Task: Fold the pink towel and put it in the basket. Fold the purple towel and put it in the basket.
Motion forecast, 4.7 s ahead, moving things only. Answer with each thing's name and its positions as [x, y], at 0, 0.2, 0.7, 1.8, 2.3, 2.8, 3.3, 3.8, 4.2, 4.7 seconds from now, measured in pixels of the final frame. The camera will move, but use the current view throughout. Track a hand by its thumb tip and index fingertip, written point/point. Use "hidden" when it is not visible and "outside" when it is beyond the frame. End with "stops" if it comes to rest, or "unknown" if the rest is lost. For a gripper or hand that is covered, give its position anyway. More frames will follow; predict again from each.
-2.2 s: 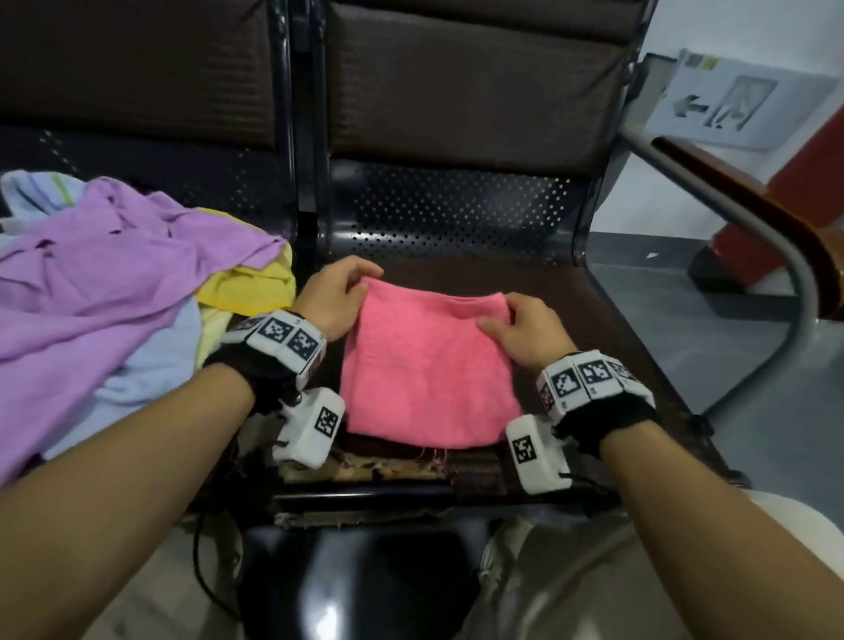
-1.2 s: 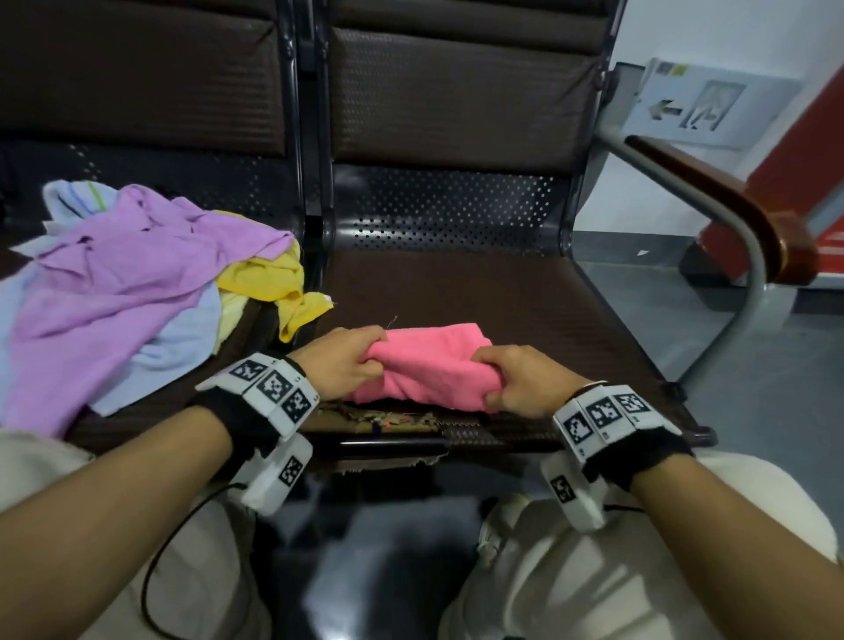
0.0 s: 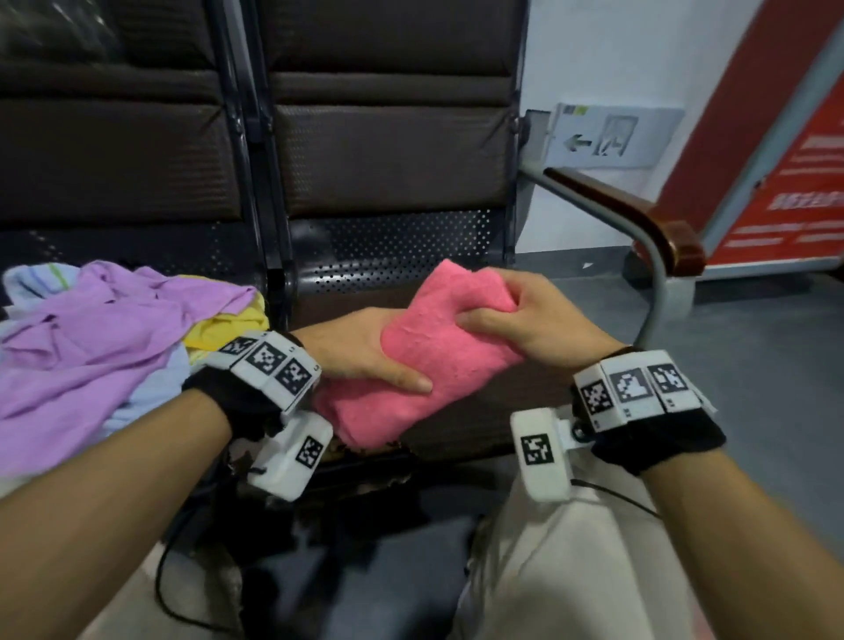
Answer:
pink towel: [425, 351] [606, 358] outside outside hidden hidden hidden hidden hidden hidden
purple towel: [92, 343] [92, 343] [92, 343] [92, 343] [92, 343] [92, 343] [87, 328] [72, 330] [198, 346] [302, 362]
left hand: [433, 392]/[452, 344] [529, 368]/[535, 346] [807, 560]/[787, 524] [724, 545]/[729, 545] [426, 268]/[430, 270] [156, 375]/[153, 365] [104, 364]/[103, 358] [144, 290]/[147, 290] [205, 266]/[205, 264] [300, 295]/[293, 274]
right hand: [458, 321]/[460, 304] [625, 310]/[632, 293] outside [778, 564]/[765, 550] [473, 279]/[467, 277] [245, 327]/[246, 328] [181, 352]/[168, 324] [211, 335]/[214, 327] [303, 197]/[291, 190] [330, 246]/[319, 245]

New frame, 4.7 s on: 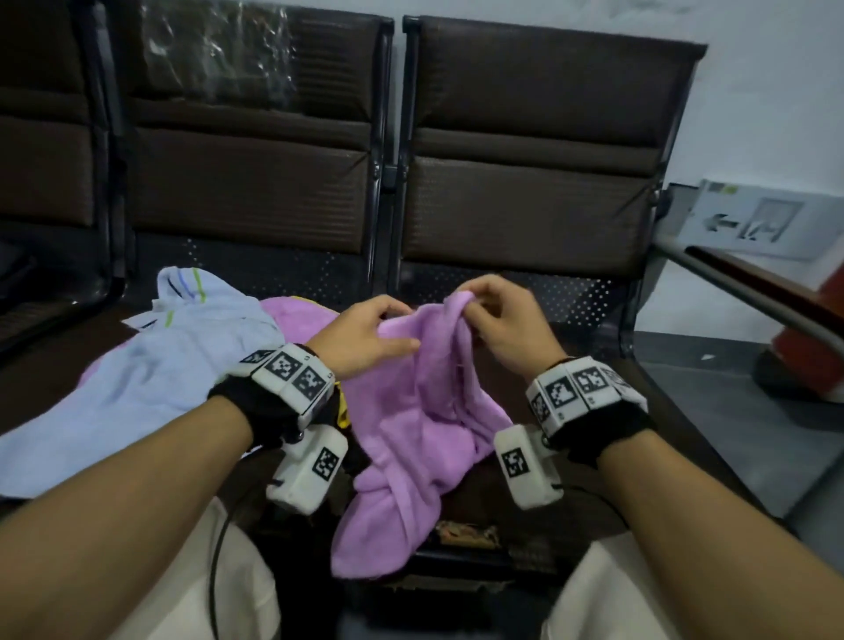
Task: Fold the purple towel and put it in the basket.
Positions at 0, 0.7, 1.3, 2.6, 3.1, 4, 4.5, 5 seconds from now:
purple towel: [415, 422] [410, 421] [416, 418] [427, 406] [419, 405] [418, 410] [419, 391] [417, 398]
left hand: [418, 344]/[414, 321] [388, 295]/[378, 318] [417, 335]/[403, 342] [438, 324]/[450, 325] [434, 315]/[420, 306] [448, 344]/[449, 321] [380, 299]/[409, 285] [325, 300]/[351, 290]
right hand: [461, 300]/[453, 297] [475, 413]/[488, 409] [479, 364]/[482, 362] [491, 341]/[487, 346] [473, 357]/[463, 344] [443, 341]/[454, 345] [472, 369]/[509, 371] [547, 398]/[531, 370]

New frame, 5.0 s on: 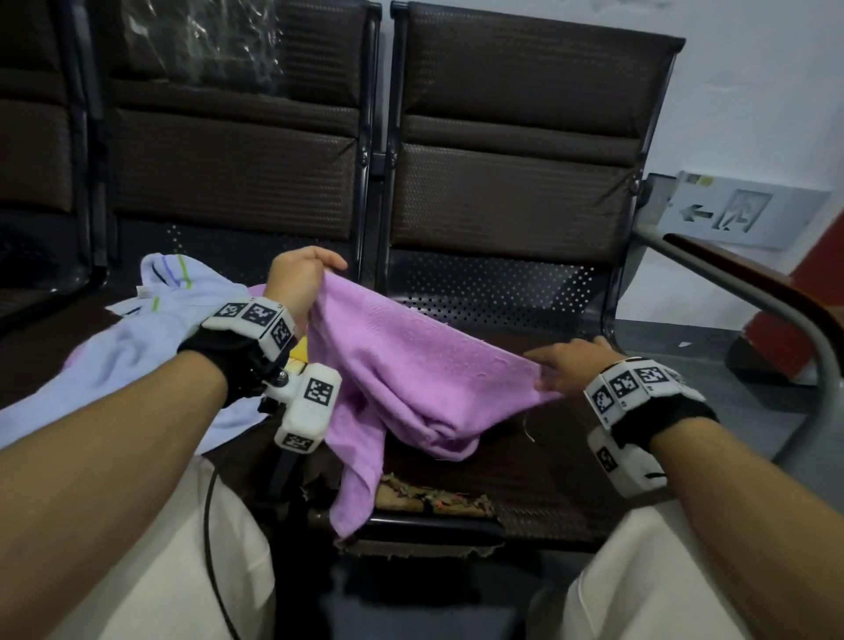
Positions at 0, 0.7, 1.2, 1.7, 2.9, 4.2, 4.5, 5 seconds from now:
purple towel: [409, 376] [417, 382] [466, 332] [458, 347] [432, 413] [434, 386] [443, 382] [454, 388]
left hand: [317, 279]/[343, 269] [314, 323]/[334, 304] [311, 229]/[341, 223] [290, 214]/[318, 208] [429, 333]/[437, 325] [383, 293]/[406, 279] [394, 292]/[418, 281] [401, 291]/[414, 295]
right hand: [534, 375]/[518, 350] [548, 330]/[549, 337] [645, 199]/[636, 198] [641, 214]/[643, 225] [437, 338]/[446, 342] [492, 325]/[481, 295] [504, 325]/[499, 288] [526, 325]/[513, 318]

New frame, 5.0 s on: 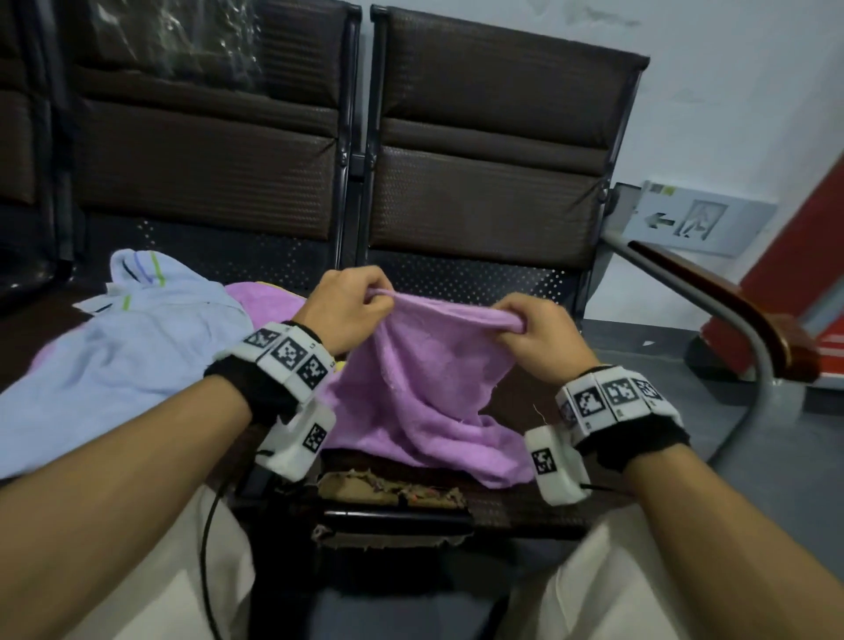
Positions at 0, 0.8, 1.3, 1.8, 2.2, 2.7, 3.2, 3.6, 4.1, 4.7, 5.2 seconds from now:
purple towel: [429, 389] [450, 232] [443, 458] [431, 417] [421, 421] [432, 412] [423, 409] [418, 413] [481, 341] outside outside
left hand: [379, 296]/[391, 300] [371, 128]/[396, 125] [371, 409]/[397, 406] [376, 361]/[393, 349] [411, 412]/[410, 397] [390, 425]/[383, 424] [377, 390]/[376, 395] [379, 400]/[377, 399] [495, 360]/[476, 334] [821, 534]/[794, 495] outside
right hand: [497, 330]/[485, 323] [519, 144]/[538, 139] [481, 409]/[483, 405] [469, 374]/[476, 354] [470, 490]/[444, 431] [464, 456]/[460, 426] [467, 392]/[462, 383] [448, 389]/[463, 402] [504, 286]/[502, 272] outside outside

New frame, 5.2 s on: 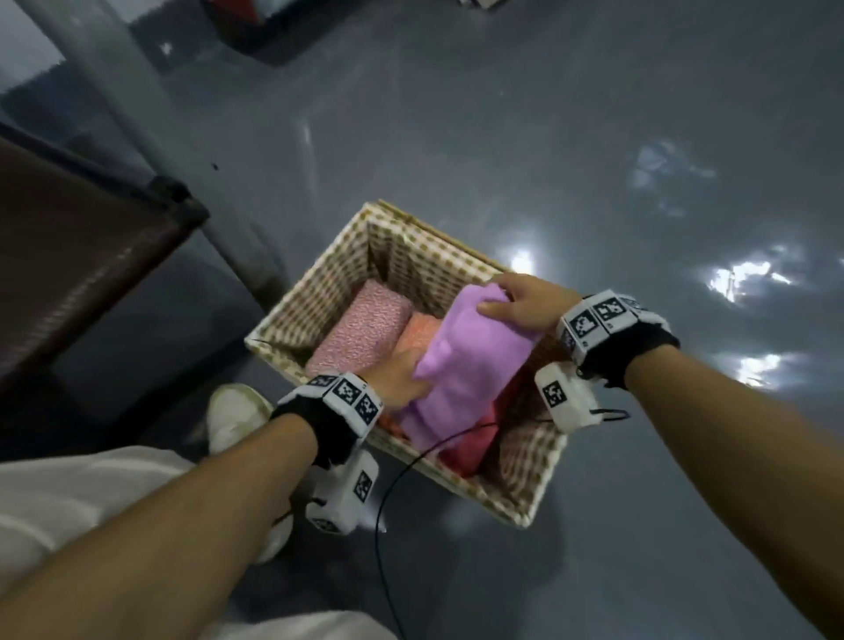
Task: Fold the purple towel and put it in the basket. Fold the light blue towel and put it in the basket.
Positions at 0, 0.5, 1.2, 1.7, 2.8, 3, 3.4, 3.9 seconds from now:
purple towel: [468, 366] [466, 412] hidden hidden hidden hidden hidden hidden
left hand: [430, 386]/[438, 375] [362, 341]/[372, 339] unknown
right hand: [477, 308]/[484, 304] [421, 303]/[421, 295] outside outside unknown

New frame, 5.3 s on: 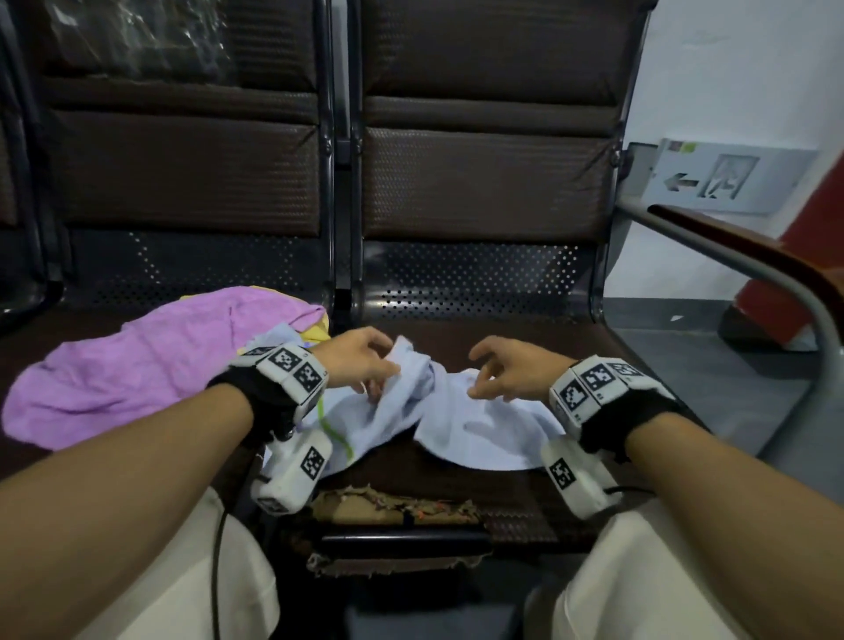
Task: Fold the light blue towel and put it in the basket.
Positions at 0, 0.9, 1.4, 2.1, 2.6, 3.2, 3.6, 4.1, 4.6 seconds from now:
light blue striped towel: [422, 406] [397, 399] [401, 390] [443, 365] [446, 351] [417, 374] [411, 379] [407, 382] [405, 368]
left hand: [401, 367]/[394, 349] [377, 373]/[379, 370] [399, 336]/[406, 313] [442, 375]/[437, 363] [390, 304]/[388, 325] [394, 288]/[398, 273] [384, 323]/[383, 312] [400, 310]/[413, 324] [355, 296]/[374, 296]
right hand: [464, 392]/[468, 362] [420, 437]/[445, 427] [418, 342]/[431, 358] [455, 281]/[442, 298] [507, 276]/[498, 274] [457, 325]/[446, 321] [420, 341]/[421, 340] [397, 322]/[407, 327] [421, 330]/[451, 337]

